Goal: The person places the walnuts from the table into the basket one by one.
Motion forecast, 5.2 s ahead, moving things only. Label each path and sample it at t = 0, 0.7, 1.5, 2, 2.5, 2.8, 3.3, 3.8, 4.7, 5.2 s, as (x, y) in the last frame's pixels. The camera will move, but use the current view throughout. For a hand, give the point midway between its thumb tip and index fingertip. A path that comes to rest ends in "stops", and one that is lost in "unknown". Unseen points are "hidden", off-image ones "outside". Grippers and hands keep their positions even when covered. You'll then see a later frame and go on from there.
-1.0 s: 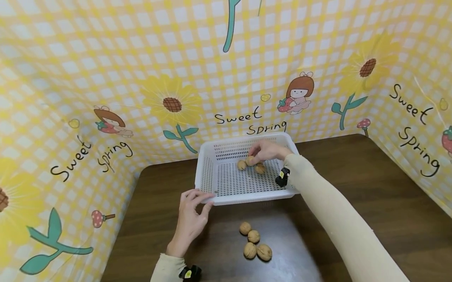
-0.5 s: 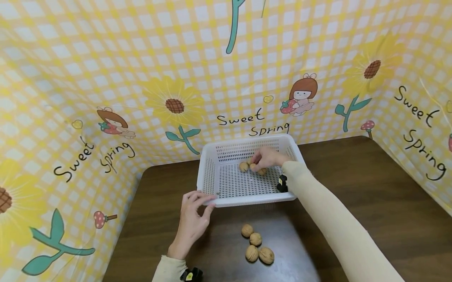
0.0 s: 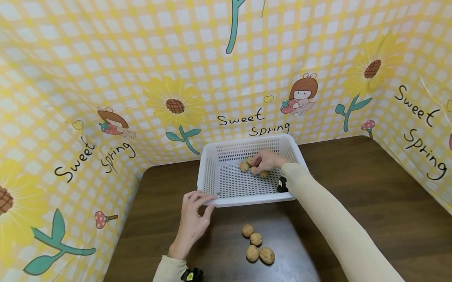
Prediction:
light brown walnut: (248, 231) (248, 231) (248, 231) (248, 230) (246, 231) (244, 222) (238, 187) (240, 157) (260, 152) (262, 161)
light brown walnut: (256, 239) (256, 239) (256, 239) (256, 239) (265, 235) (271, 233) (268, 227) stops
right hand: (245, 168) (241, 160) (236, 221) (237, 230) (236, 231) (235, 223) (230, 187) (232, 156) (251, 150) (254, 160)

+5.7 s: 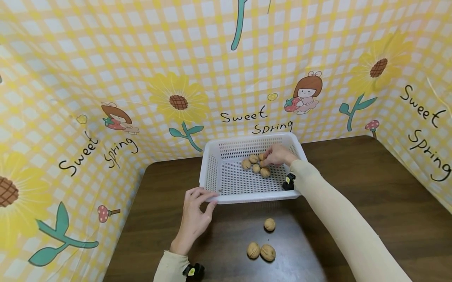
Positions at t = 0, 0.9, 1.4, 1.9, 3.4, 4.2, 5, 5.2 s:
light brown walnut: (269, 225) (269, 225) (269, 225) (268, 228) (262, 221) (244, 165) (240, 164) (239, 164)
right hand: (255, 161) (245, 168) (252, 219) (260, 220) (256, 220) (239, 164) (232, 163) (232, 164)

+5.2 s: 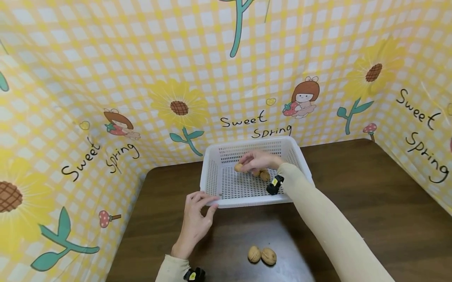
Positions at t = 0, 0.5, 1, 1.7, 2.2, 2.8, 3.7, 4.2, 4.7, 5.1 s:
light brown walnut: (239, 168) (243, 168) (247, 171) stops
ridged light brown walnut: (254, 254) (254, 254) (254, 254) (254, 254) (254, 254) (254, 254) (254, 253) (253, 253) (249, 242) (248, 216)
right hand: (232, 168) (235, 167) (240, 170) (240, 164) (235, 162) (238, 229) (246, 252) (245, 251) (242, 241) (240, 216)

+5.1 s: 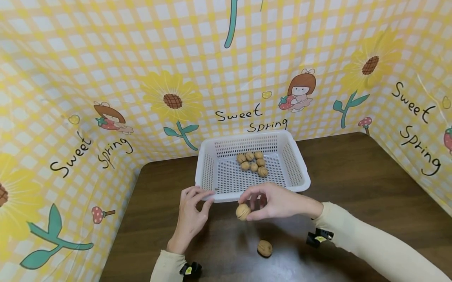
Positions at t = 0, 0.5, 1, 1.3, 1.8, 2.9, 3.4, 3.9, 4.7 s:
ridged light brown walnut: (243, 211) (240, 172) (246, 152) (250, 152) (254, 158) (253, 162) stops
right hand: (236, 211) (233, 173) (236, 151) (241, 150) (245, 157) (239, 154) (242, 176) (250, 214) (253, 245)

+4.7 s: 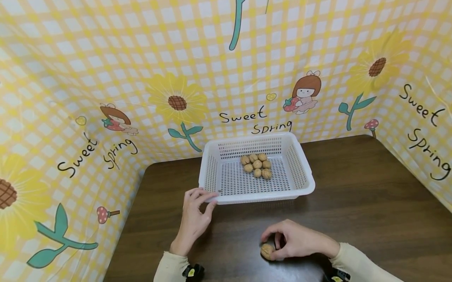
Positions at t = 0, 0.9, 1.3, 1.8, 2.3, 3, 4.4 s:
large oval walnut: (268, 251) (268, 251) (269, 252) (264, 219) (253, 167) (246, 153) (248, 167)
right hand: (257, 248) (258, 250) (259, 251) (254, 220) (245, 167) (236, 152) (243, 166)

